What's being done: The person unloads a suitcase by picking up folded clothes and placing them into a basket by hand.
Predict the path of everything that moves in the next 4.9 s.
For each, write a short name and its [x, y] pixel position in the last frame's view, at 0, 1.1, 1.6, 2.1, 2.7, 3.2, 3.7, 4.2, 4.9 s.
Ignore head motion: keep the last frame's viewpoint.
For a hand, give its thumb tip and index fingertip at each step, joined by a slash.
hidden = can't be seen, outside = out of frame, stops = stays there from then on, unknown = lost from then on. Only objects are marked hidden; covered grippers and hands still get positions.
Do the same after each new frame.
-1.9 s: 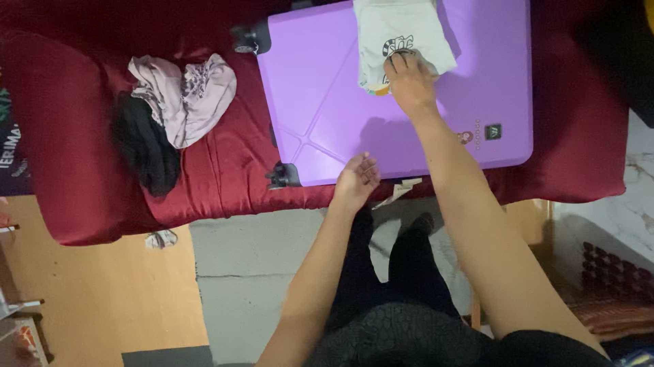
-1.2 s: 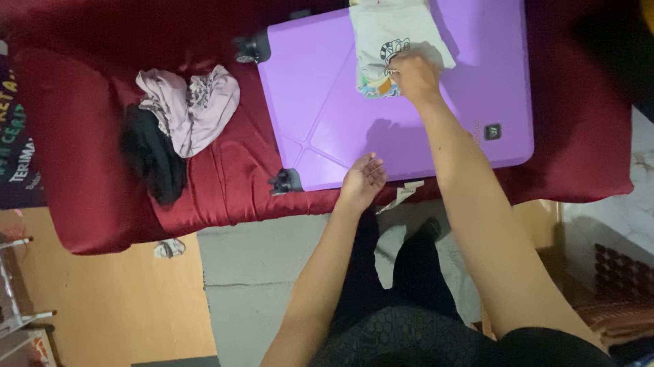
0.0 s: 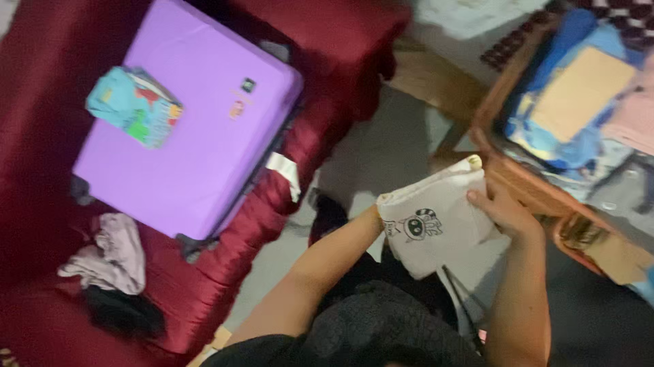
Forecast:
white raccoon-print garment: [434, 216] [470, 188] [457, 177] [530, 178] [594, 151] [619, 155] [635, 191] [613, 176] [613, 176]
small multicolored patterned garment: [582, 175] [557, 134] [541, 140] outside [605, 180] [616, 191] [646, 137] [653, 115] [633, 108]
left hand: [403, 171]/[419, 169] [443, 156]/[457, 158] [430, 142]/[445, 144] [508, 149]/[523, 153] [568, 155]/[561, 148] [595, 186]/[610, 164] [595, 216]/[595, 203] [573, 199]/[572, 185] [310, 207]/[311, 195]
right hand: [467, 195]/[465, 182] [530, 144]/[549, 143] [519, 150]/[542, 145] outside [614, 189]/[610, 180] [633, 198]/[632, 189] outside [647, 125]/outside [342, 192]/[336, 175]

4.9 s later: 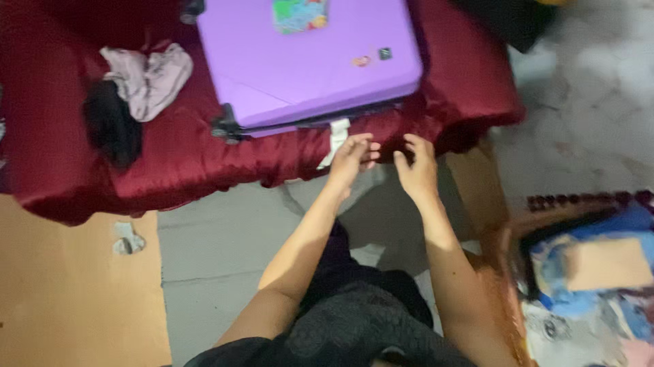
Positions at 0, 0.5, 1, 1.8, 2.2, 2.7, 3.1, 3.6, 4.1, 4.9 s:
light blue dinosaur shirt: [299, 13] [299, 13] outside [320, 60] [428, 194] [592, 319] [583, 308] [601, 321] [597, 295] hidden
purple suitcase: [307, 51] [307, 51] [307, 51] [307, 51] [307, 51] [307, 51] [307, 51] [307, 51] [307, 51] [335, 27]
left hand: [364, 141]/[372, 136] [252, 70]/[260, 65] [238, 55]/[245, 51] [289, 54]/[324, 63] [412, 172]/[422, 180] [556, 284]/[551, 274] [519, 278]/[526, 268] [508, 283]/[512, 273] [396, 137]/[399, 135] [290, 123]/[294, 121]
right hand: [399, 152]/[409, 135] [320, 62]/[320, 57] [295, 12]/[309, 8] [341, 98]/[342, 91] [437, 214]/[440, 210] [582, 335]/[592, 340] [566, 319]/[594, 338] [546, 296]/[592, 304] [429, 148]/[433, 139] [371, 84]/[359, 78]

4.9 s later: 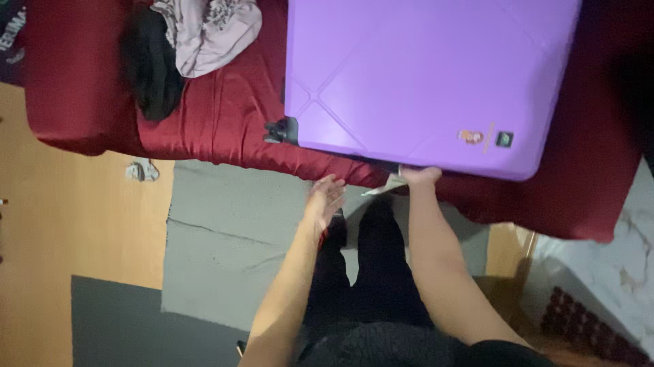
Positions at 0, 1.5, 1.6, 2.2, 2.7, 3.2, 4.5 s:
purple suitcase: [424, 71] hidden [385, 111] [392, 121] stops
folded gray shirt: hidden [317, 78] [317, 78] [317, 78] [326, 71] [319, 71] outside
left hand: [328, 179]/[334, 174] [307, 145]/[311, 136] [305, 147]/[309, 138] [302, 154]/[309, 149] [314, 151]/[321, 148] [314, 153]/[322, 151] [411, 285]/[420, 291]

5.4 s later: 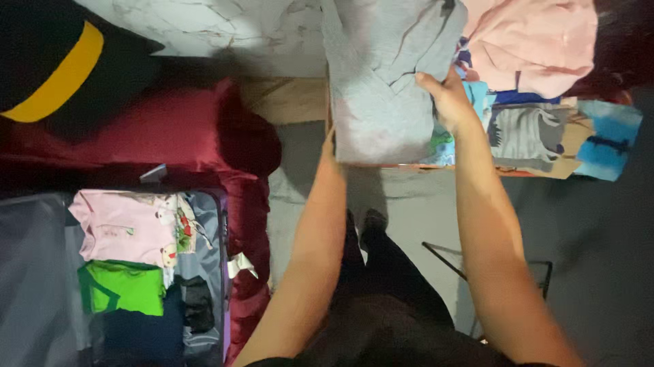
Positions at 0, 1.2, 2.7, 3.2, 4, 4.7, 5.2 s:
folded gray shirt: [390, 76] [375, 81] hidden hidden hidden [410, 138] [410, 138]
folded navy garment: [141, 336] [141, 336] [141, 336] [75, 327] outside [251, 308] [411, 169]
left hand: [348, 91]/[364, 91] [341, 134]/[334, 123] [175, 312]/[178, 301] [183, 321]/[188, 310] [163, 347]/[166, 322] [244, 273]/[275, 246] [328, 137]/[346, 136]
right hand: [420, 79]/[424, 61] [353, 95]/[377, 55] [183, 254]/[195, 255] [152, 267]/[154, 265] [179, 325]/[183, 323] [315, 266]/[329, 237] [442, 167]/[453, 143]

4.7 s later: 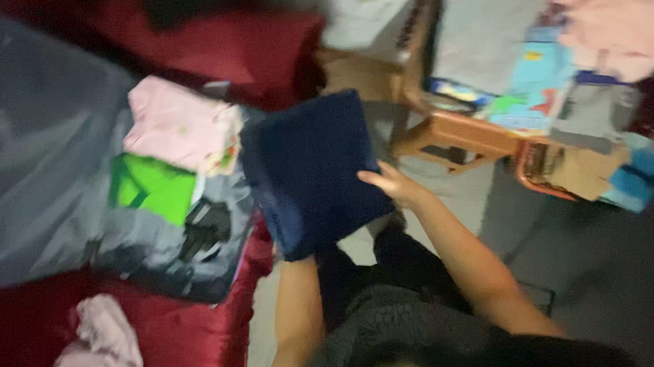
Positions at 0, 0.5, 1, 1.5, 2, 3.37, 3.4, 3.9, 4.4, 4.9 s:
folded navy garment: [315, 173] [469, 67] [443, 45] [451, 47] [455, 46] [423, 74] stops
bright green V-neck shirt: [154, 188] [154, 188] [154, 188] [154, 188] [154, 188] [154, 188] [154, 188] [154, 188] [137, 186] [146, 179]
left hand: [278, 180]/[311, 164] [399, 45]/[400, 67] [415, 56]/[387, 41] [440, 53]/[441, 27] [450, 51]/[451, 20] [213, 193]/[218, 187] [214, 194]/[219, 187] [215, 206]/[222, 199] [213, 203]/[219, 197] [189, 193]/[190, 187]
right hand: [360, 175]/[367, 162] [493, 95]/[500, 83] [461, 69]/[490, 58] [442, 29]/[463, 6] [450, 32]/[471, 8] [197, 145]/[180, 143] [196, 145]/[178, 143] [187, 202]/[165, 206] [177, 181]/[155, 180] [178, 181]/[159, 180]

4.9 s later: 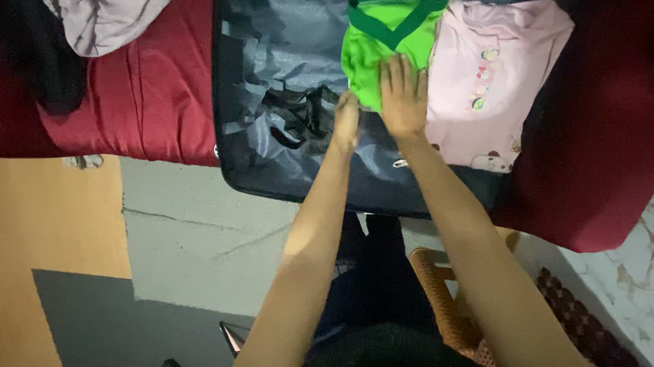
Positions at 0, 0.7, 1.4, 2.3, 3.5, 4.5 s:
bright green V-neck shirt: [388, 53] [358, 69] [342, 176] [352, 193] stops
folded plain white garment: hidden hidden [390, 55] [390, 68] [469, 281] outside
left hand: [354, 90]/[362, 86] [328, 99]/[351, 85] [309, 164]/[321, 157] [343, 119]/[317, 100] [426, 195]/[446, 181] outside
right hand: [383, 91]/[384, 64] [361, 132]/[354, 98] [367, 157]/[366, 136] [414, 94]/[407, 104] [465, 301]/[452, 263] outside

